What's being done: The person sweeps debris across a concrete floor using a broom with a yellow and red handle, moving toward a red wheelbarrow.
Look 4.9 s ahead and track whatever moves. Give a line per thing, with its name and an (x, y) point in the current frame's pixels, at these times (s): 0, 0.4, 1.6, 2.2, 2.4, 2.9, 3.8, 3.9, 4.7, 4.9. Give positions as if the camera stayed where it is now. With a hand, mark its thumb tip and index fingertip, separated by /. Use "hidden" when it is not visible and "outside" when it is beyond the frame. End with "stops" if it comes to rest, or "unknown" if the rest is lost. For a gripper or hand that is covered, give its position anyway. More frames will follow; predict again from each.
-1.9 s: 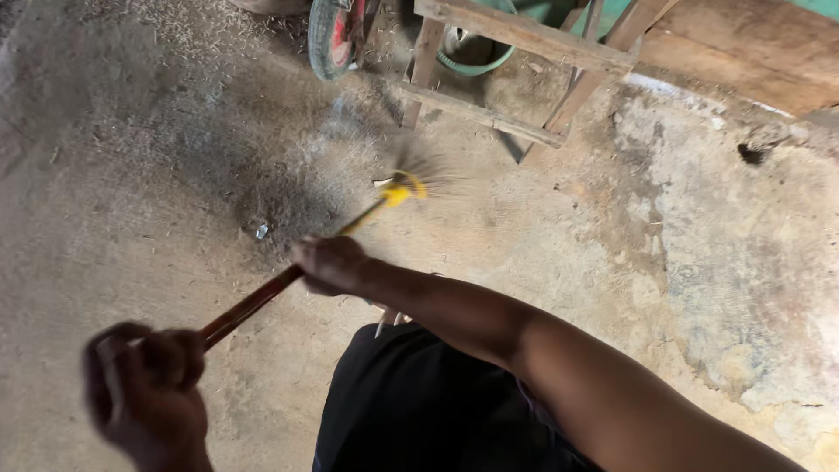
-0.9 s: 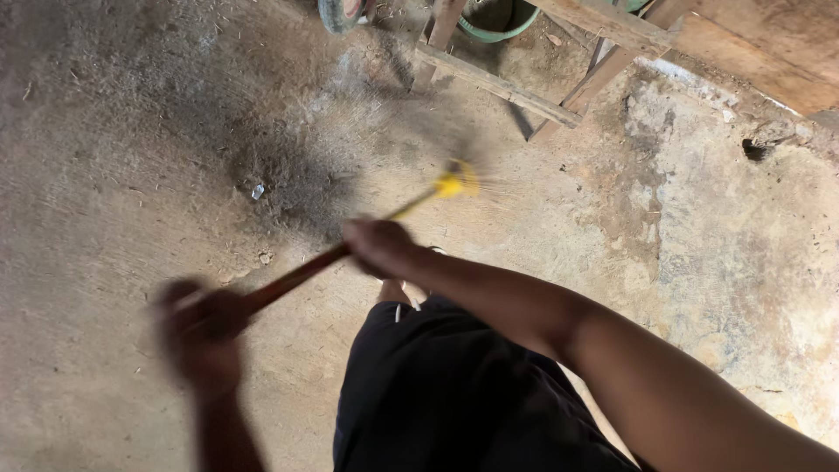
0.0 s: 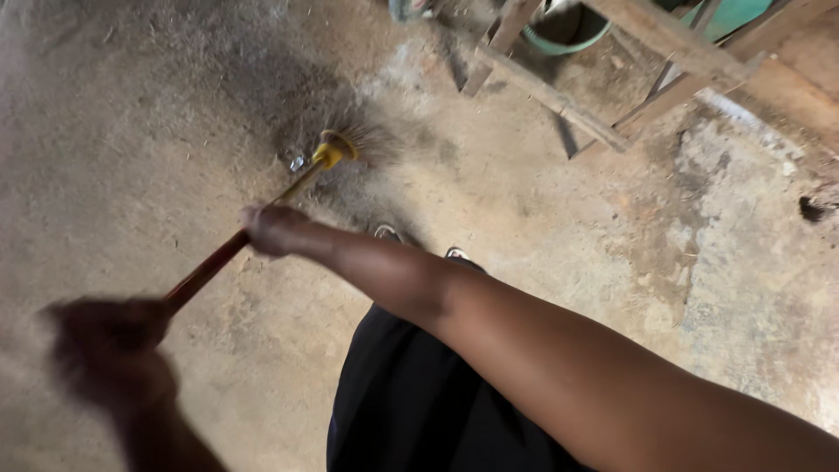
broom with yellow and red handle: (279, 207) (375, 213) (111, 176) outside outside outside (259, 19) (214, 26) (206, 81) (127, 86)
left hand: (84, 310)/(137, 318) (204, 249)/(215, 249) outside outside outside outside (139, 28)/(184, 47) (80, 58)/(129, 84) (84, 85)/(128, 113) outside/(39, 163)
right hand: (243, 237)/(259, 234) (354, 225)/(364, 222) (112, 207)/(145, 199) outside outside outside/(303, 3) (266, 77)/(268, 78) (225, 95)/(228, 93) (231, 125)/(230, 121) (145, 137)/(161, 138)

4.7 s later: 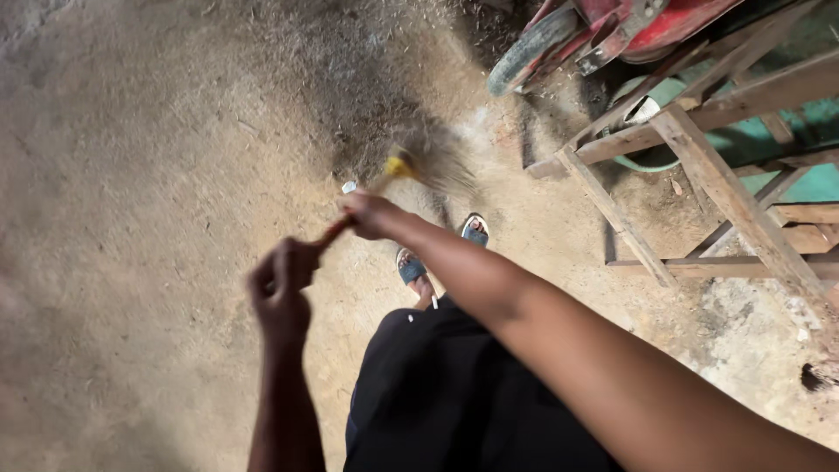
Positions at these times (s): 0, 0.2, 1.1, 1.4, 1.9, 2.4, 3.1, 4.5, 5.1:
broom with yellow and red handle: (361, 206) (300, 213) (265, 233) (183, 215) (370, 156) outside outside outside outside
left hand: (288, 244)/(311, 268) (201, 314)/(233, 325) (112, 271)/(148, 301) outside/(21, 402) (196, 127)/(212, 166) outside outside outside outside
right hand: (350, 221)/(350, 216) (283, 234)/(294, 236) (256, 233)/(265, 238) (179, 236)/(190, 240) (373, 173)/(374, 177) outside outside outside outside

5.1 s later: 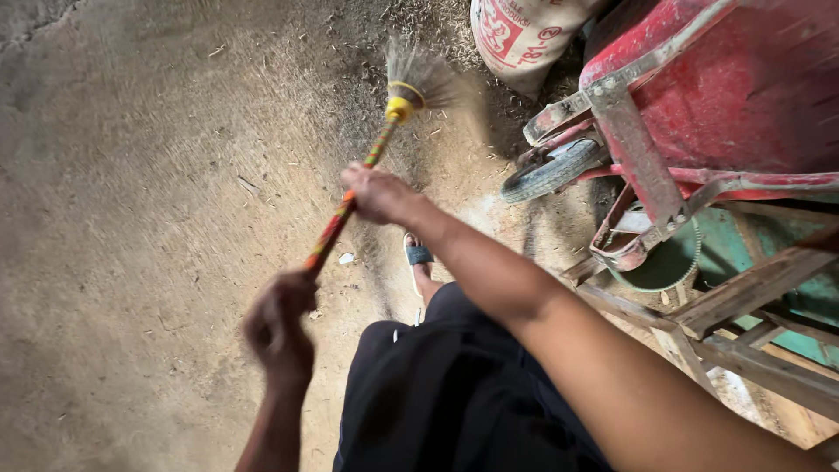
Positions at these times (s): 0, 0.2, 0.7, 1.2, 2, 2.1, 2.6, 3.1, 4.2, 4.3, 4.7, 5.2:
broom with yellow and red handle: (363, 177) (375, 195) (349, 203) (326, 225) (351, 263) (368, 274) (256, 344) outside (429, 351) (427, 308) (434, 245) (443, 382)
left hand: (272, 291)/(306, 301) (248, 297)/(281, 312) (206, 334)/(236, 359) (183, 349)/(209, 376) (145, 413)/(167, 451) (204, 355)/(225, 388) outside outside (437, 304)/(439, 302) (433, 261)/(433, 264) (452, 205)/(455, 212) (447, 368)/(445, 369)
right hand: (354, 204)/(357, 195) (368, 217)/(369, 208) (336, 222)/(342, 224) (312, 238)/(321, 244) (327, 278)/(341, 270) (348, 280)/(361, 275) (229, 353)/(249, 343) outside (479, 354)/(481, 356) (494, 302)/(493, 306) (576, 167)/(557, 165) (446, 350)/(454, 348)

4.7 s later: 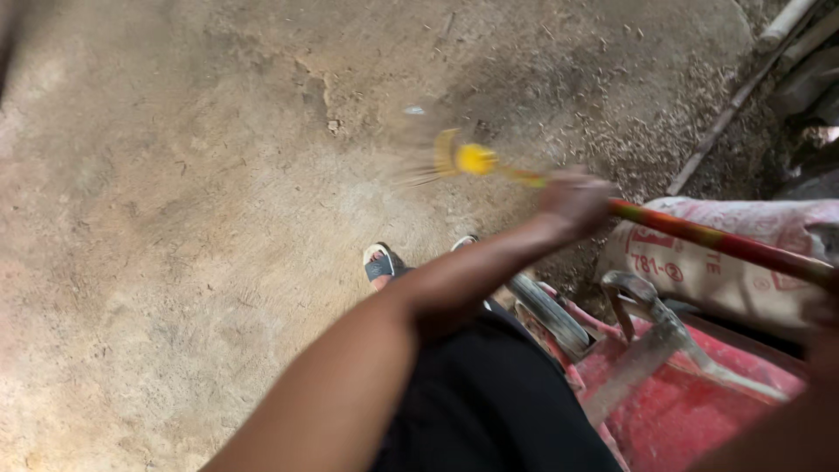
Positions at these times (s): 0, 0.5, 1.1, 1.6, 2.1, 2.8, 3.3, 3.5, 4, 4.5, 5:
broom with yellow and red handle: (577, 197) (394, 253) (654, 185) (526, 175) (282, 201) (450, 76) (221, 119) (241, 113) (440, 65) (305, 56) (135, 10)
left hand: (608, 205)/(597, 211) (381, 259)/(376, 258) (667, 191)/(661, 196) (549, 173)/(551, 169) (306, 210)/(306, 212) (509, 101)/(500, 114) (266, 139)/(263, 143) (286, 137)/(286, 142) (473, 89)/(475, 97) (336, 66)/(330, 70) (198, 43)/(196, 48)
right hand: (777, 285)/(752, 272) (476, 237)/(468, 246) outside (785, 189)/(746, 191) (338, 165)/(332, 172) (501, 107)/(495, 116) (286, 89)/(281, 93) (281, 86)/(278, 90) (496, 115)/(493, 117) (499, 73)/(489, 73) outside

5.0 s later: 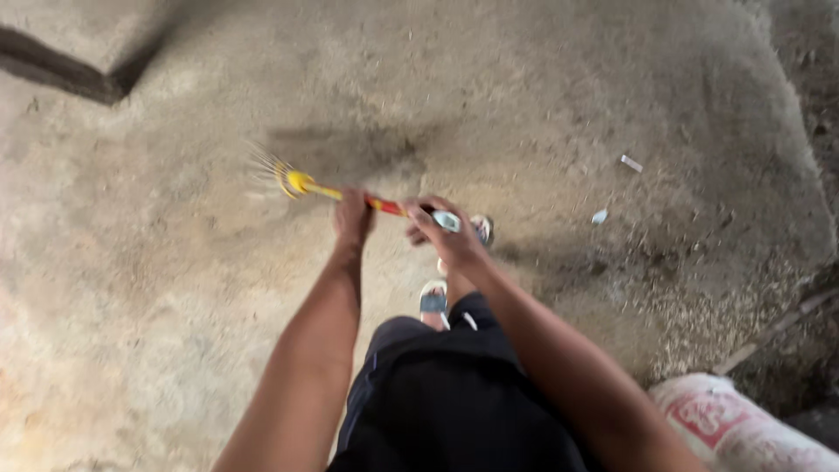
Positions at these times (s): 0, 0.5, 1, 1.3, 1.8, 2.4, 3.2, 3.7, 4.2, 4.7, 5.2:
broom with yellow and red handle: (357, 199) (632, 145) (643, 92) (311, 30) (399, 45) (460, 56) (394, 57) (581, 66) (357, 45) (472, 79) (614, 77)
left hand: (378, 197)/(373, 199) (655, 178)/(647, 188) (700, 117)/(687, 127) (344, 67)/(337, 70) (435, 83)/(431, 97) (494, 114)/(489, 115) (411, 96)/(407, 102) (602, 115)/(592, 119) (374, 84)/(369, 83) (495, 116)/(487, 127) (641, 117)/(623, 125)
right hand: (418, 209)/(410, 204) (796, 165)/(773, 175) (827, 137)/(792, 144) outside/(403, 11) (439, 17)/(439, 33) (494, 51)/(487, 67) (453, 38)/(447, 44) (684, 130)/(661, 149) (458, 62)/(450, 72) (562, 74)/(553, 81) (789, 179)/(758, 200)

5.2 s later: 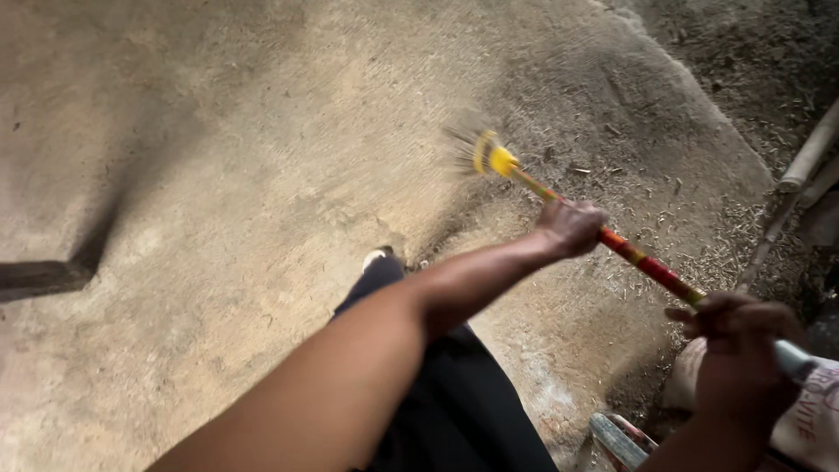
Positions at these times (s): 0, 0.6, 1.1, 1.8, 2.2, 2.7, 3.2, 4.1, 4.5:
broom with yellow and red handle: (572, 215) (223, 173) (282, 99) (240, 96) (152, 141) (356, 70) (215, 80) (281, 38) (235, 7)
left hand: (601, 228)/(589, 234) (264, 184)/(263, 185) (332, 121)/(334, 124) (277, 107)/(279, 113) (206, 166)/(207, 168) (409, 101)/(411, 104) (263, 105)/(260, 108) (342, 77)/(344, 81) (300, 31)/(299, 43)
right hand: (743, 311)/(729, 331) (305, 145)/(299, 152) (302, 64)/(307, 78) (346, 72)/(355, 61) (170, 77)/(174, 94) (376, 57)/(373, 72) (295, 35)/(288, 49) (254, 27)/(256, 38) outside/(260, 42)

